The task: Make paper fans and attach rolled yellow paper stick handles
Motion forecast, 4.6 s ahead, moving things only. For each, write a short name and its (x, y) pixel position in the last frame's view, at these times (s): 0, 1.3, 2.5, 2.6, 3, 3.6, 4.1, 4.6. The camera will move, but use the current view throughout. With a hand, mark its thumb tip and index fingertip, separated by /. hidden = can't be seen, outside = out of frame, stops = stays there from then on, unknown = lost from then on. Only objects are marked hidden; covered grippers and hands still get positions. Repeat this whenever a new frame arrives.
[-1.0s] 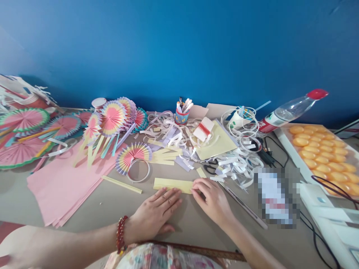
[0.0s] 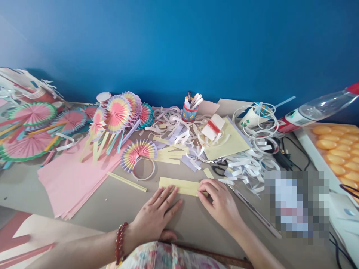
left hand: (177, 242)/(183, 200) (177, 245)/(183, 201) (175, 247)/(183, 201) (175, 247)/(183, 201) (175, 246)/(183, 200) (177, 245)/(184, 201) (157, 242)/(162, 198) (169, 194)/(176, 189)
right hand: (201, 190)/(201, 194) (202, 190)/(202, 194) (192, 201)/(185, 190) (188, 207)/(183, 192) (218, 208)/(209, 197) (194, 210)/(188, 190) (194, 207)/(187, 190) (195, 199)/(186, 191)

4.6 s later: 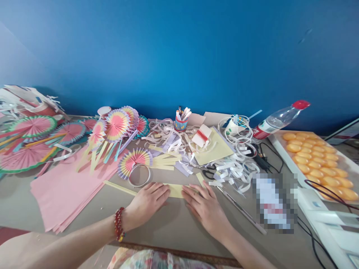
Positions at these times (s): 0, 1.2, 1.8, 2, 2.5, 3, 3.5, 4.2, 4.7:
left hand: (164, 199)/(171, 193) (164, 188)/(164, 192) (164, 188)/(163, 192) (164, 188)/(163, 192) (164, 188)/(163, 192) (165, 187)/(164, 191) (157, 187)/(160, 187) (156, 187)/(160, 187) (155, 194)/(170, 189)
right hand: (189, 201)/(180, 194) (195, 191)/(195, 196) (195, 190)/(196, 195) (195, 190)/(196, 194) (195, 189)/(194, 193) (188, 196)/(180, 191) stops

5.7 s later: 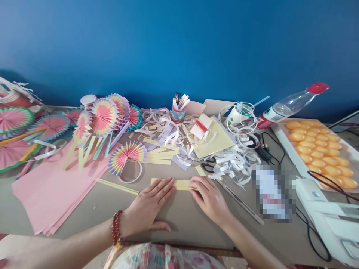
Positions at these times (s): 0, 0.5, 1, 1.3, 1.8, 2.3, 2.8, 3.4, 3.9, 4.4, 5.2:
yellow folded paper strip: (175, 185) (176, 185) (176, 185) (175, 185) (176, 184) (173, 185) (177, 186) (172, 194) (177, 195) (179, 196) (177, 193)
right hand: (194, 187)/(189, 189) (196, 186)/(194, 190) (189, 196)/(180, 187) (208, 197)/(195, 187) (189, 198)/(181, 186) (189, 197)/(182, 188) (187, 197)/(184, 190) (183, 200)/(176, 197) (187, 199)/(184, 199) (186, 200)/(186, 201) (192, 195)/(190, 199)

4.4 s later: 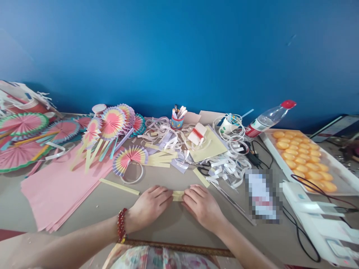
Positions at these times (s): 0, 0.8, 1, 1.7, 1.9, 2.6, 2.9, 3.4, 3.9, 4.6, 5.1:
yellow folded paper strip: (177, 196) (175, 193) (175, 193) (177, 194) (177, 194) (179, 193) (179, 193) (178, 193) (173, 193) (171, 192) (170, 192)
left hand: (168, 202)/(172, 200) (165, 194)/(164, 198) (166, 193)/(165, 196) (170, 191)/(166, 194) (170, 190)/(166, 194) (171, 190)/(166, 195) (170, 190)/(166, 195) (170, 191)/(166, 195) (163, 190)/(160, 195) (157, 189)/(156, 192) (156, 189)/(156, 193)
right hand: (184, 199)/(184, 201) (189, 195)/(187, 199) (190, 194)/(191, 199) (192, 192)/(194, 197) (192, 192)/(194, 197) (193, 193)/(194, 196) (194, 193)/(195, 195) (197, 195)/(187, 195) (187, 199)/(178, 196) stops

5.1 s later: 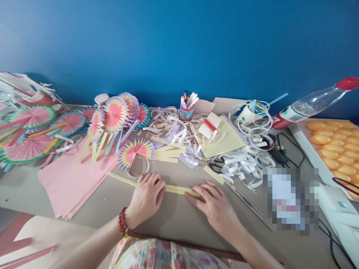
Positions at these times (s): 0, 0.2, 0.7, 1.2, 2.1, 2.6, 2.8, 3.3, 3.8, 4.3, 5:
left hand: (162, 185)/(162, 190) (161, 186)/(162, 190) (154, 187)/(159, 185) (163, 199)/(178, 186) (173, 237)/(178, 193) (179, 239)/(187, 192) (180, 239)/(187, 192) unknown
right hand: (199, 198)/(186, 194) (199, 198)/(186, 195) (200, 197)/(186, 195) (196, 198)/(186, 195) (196, 200)/(186, 194) (195, 200)/(185, 194) (198, 201)/(187, 194) (212, 208)/(201, 197) (192, 207)/(185, 189) (203, 210)/(197, 193) (198, 198)/(193, 192)

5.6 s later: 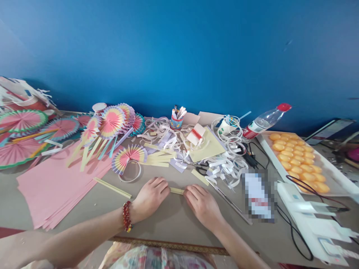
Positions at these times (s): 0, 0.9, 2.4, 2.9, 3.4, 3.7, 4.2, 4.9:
left hand: (166, 192)/(166, 194) (165, 184)/(161, 183) (158, 181)/(155, 183) (157, 187)/(172, 184) (181, 226)/(190, 192) (175, 227)/(183, 189) (163, 214)/(168, 185) (162, 213)/(163, 185)
right hand: (187, 194)/(184, 197) (192, 188)/(197, 193) (198, 192)/(199, 196) (200, 195)/(193, 197) (200, 198)/(193, 197) (194, 204)/(185, 193) (203, 210)/(195, 196) (202, 196)/(196, 198)

